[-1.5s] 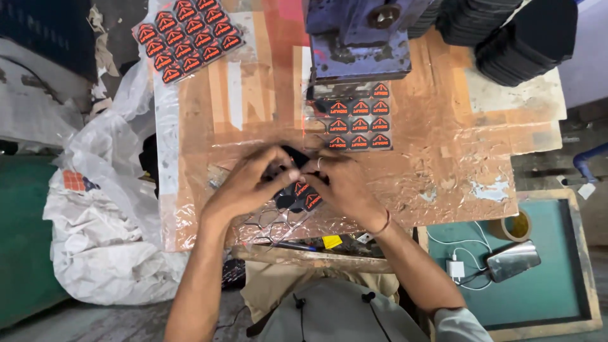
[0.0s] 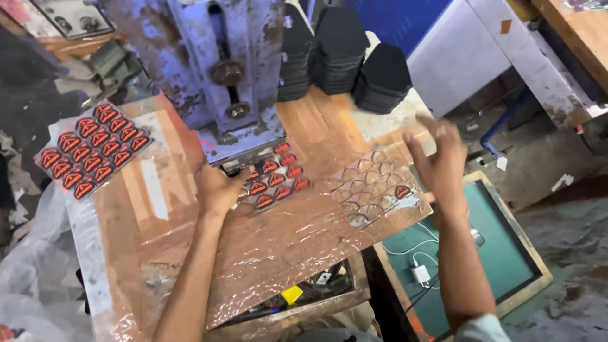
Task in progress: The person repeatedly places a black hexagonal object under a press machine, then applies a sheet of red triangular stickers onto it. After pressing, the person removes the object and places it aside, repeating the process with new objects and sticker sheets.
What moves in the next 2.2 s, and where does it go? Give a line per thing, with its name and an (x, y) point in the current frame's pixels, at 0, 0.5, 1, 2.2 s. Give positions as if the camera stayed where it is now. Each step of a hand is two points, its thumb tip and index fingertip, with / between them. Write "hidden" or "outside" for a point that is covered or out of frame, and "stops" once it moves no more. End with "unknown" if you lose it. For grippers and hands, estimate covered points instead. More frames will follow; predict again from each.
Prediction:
sheet of red triangular stickers: (270, 179) (195, 257) (153, 275) (153, 275)
black hexagonal piece: hidden (149, 235) (122, 249) (122, 249)
black hexagonal piece: (387, 66) (390, 62) (301, 178) (272, 224)
left hand: (252, 167)/(238, 144) (168, 257)/(158, 264) (239, 240)/(203, 201) (242, 226)/(225, 196)
right hand: (405, 136)/(417, 117) (411, 79)/(411, 74) (336, 191)/(332, 177) (292, 218)/(288, 208)

